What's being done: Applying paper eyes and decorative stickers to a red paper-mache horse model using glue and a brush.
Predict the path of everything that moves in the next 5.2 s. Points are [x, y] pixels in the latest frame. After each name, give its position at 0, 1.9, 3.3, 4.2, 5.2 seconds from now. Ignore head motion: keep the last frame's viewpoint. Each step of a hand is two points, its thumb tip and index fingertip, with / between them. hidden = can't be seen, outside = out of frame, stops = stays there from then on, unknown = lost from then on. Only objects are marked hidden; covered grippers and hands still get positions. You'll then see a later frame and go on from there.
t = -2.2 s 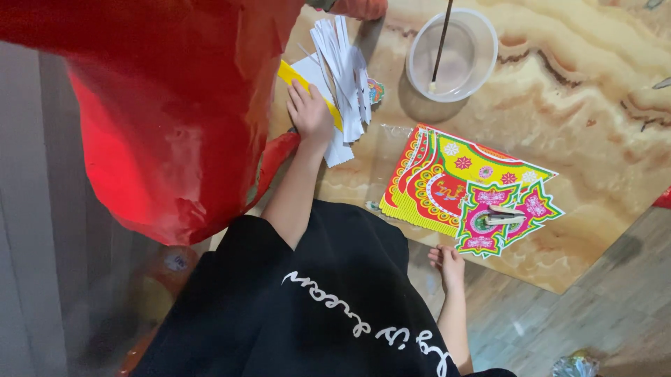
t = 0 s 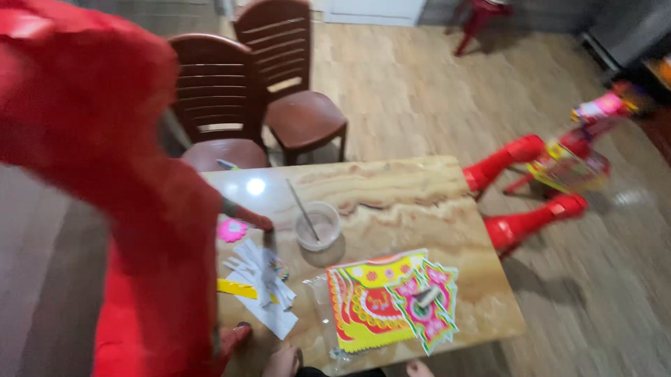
small metal stapler: [428, 296] [428, 296] [428, 296] [438, 255] [419, 279]

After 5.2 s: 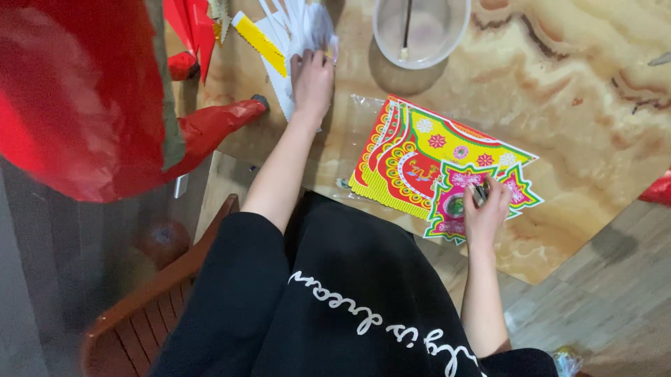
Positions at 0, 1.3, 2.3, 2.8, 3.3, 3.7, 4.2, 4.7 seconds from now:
large red paper-mache horse: [89, 94] [40, 74] hidden outside outside outside outside outside
small metal stapler: [479, 194] [493, 187] [482, 187] stops
left hand: [331, 69]/[328, 63] outside outside [642, 126]/outside [544, 118]/[576, 108] [463, 150]/[485, 112] [337, 131]/[340, 122] outside
right hand: [466, 190]/[489, 176] [459, 188]/[464, 176] outside [579, 164]/[603, 158] [529, 144]/[542, 140] [526, 186]/[535, 177] [401, 170]/[400, 169] [353, 112]/[351, 111]

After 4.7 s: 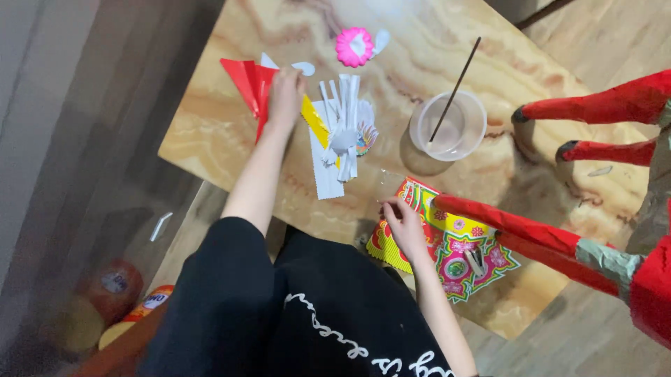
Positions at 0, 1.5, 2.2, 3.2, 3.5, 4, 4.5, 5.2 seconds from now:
thin brown glue brush: [455, 91] [435, 172] [442, 189] [442, 159] [442, 139] stops
teardrop paper eye: [304, 69] [374, 152] [410, 148] [413, 145] [447, 193] [587, 345] outside outside
left hand: [301, 78]/[301, 71] [368, 152]/[366, 148] [403, 140]/[403, 143] [397, 140]/[402, 143] [424, 179]/[432, 184] [489, 223]/[494, 221] outside unknown
right hand: [384, 207]/[381, 204] [435, 213]/[438, 199] [442, 231]/[449, 216] [444, 201]/[461, 185] [451, 211]/[465, 206] [582, 350]/[602, 359] outside outside

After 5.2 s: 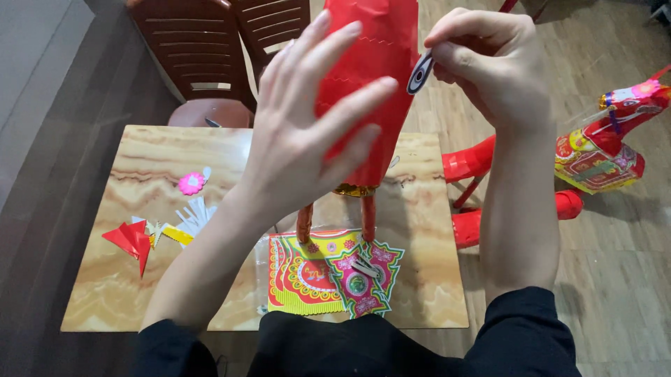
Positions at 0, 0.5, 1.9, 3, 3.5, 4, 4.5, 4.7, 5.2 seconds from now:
teardrop paper eye: [207, 173] [207, 173] [207, 173] hidden hidden hidden [198, 169] [189, 177] [193, 195]
left hand: [369, 128]/[388, 84] [400, 131]/[417, 94] [285, 111]/[279, 68] [214, 284]/[211, 283] [218, 211]/[216, 208] [219, 177]/[215, 174] [216, 180]/[213, 178] [211, 190]/[211, 185] [213, 216]/[210, 217]
right hand: [441, 51]/[434, 49] [429, 51]/[432, 36] [420, 169]/[443, 92] [368, 300]/[368, 302] [307, 293]/[307, 293] [305, 300]/[304, 300] [283, 241]/[282, 242] [264, 216]/[264, 215] [264, 222]/[272, 214]

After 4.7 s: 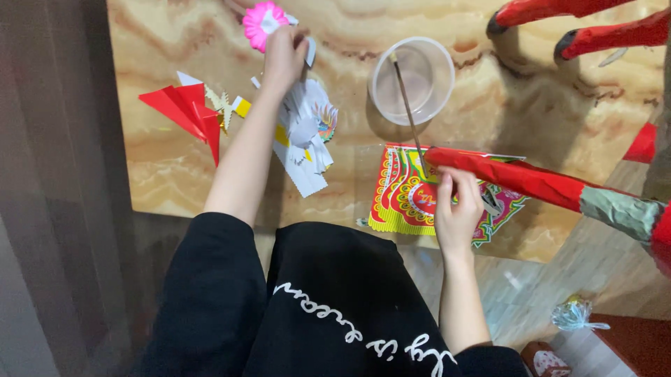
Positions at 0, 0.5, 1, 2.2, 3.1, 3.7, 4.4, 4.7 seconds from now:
thin brown glue brush: [408, 110] [406, 111] [416, 169] [424, 188] [421, 175] [418, 141] stops
teardrop paper eye: [309, 51] [324, 97] [333, 103] [373, 138] [374, 126] [417, 205] [435, 220] [452, 242]
left hand: [304, 41]/[305, 30] [310, 96]/[302, 95] [321, 115]/[323, 116] [359, 138]/[363, 137] [357, 127]/[363, 124] [395, 194]/[398, 184] [421, 235]/[429, 226] [430, 231]/[432, 223]
right hand: [447, 177]/[444, 171] [410, 148]/[422, 135] [426, 212]/[428, 193] [434, 225]/[438, 209] [429, 225]/[434, 207] [429, 224]/[426, 207] [435, 223]/[432, 214] [454, 252]/[459, 245]

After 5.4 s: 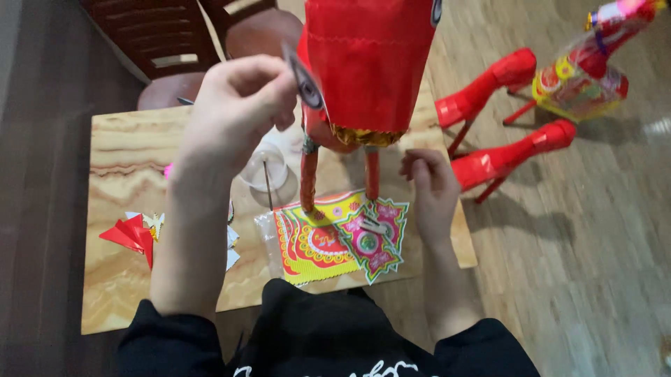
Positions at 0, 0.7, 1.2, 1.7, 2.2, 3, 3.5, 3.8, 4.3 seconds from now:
teardrop paper eye: [304, 80] [338, 3] [347, 9] [353, 4] stops
left hand: [290, 83]/[297, 91] [327, 6]/[333, 16] [332, 39]/[334, 20] [352, 89]/[354, 30] [355, 94]/[353, 30] [348, 108]/[343, 39] [344, 104]/[353, 40] [336, 98]/[347, 41] [329, 103]/[340, 39]
right hand: [418, 162]/[410, 154] [429, 77]/[468, 19] [445, 94]/[460, 23] [458, 117]/[454, 31] [448, 113]/[454, 29] [452, 123]/[455, 39] [454, 123]/[458, 38] [452, 122]/[457, 38] [464, 124]/[466, 44]

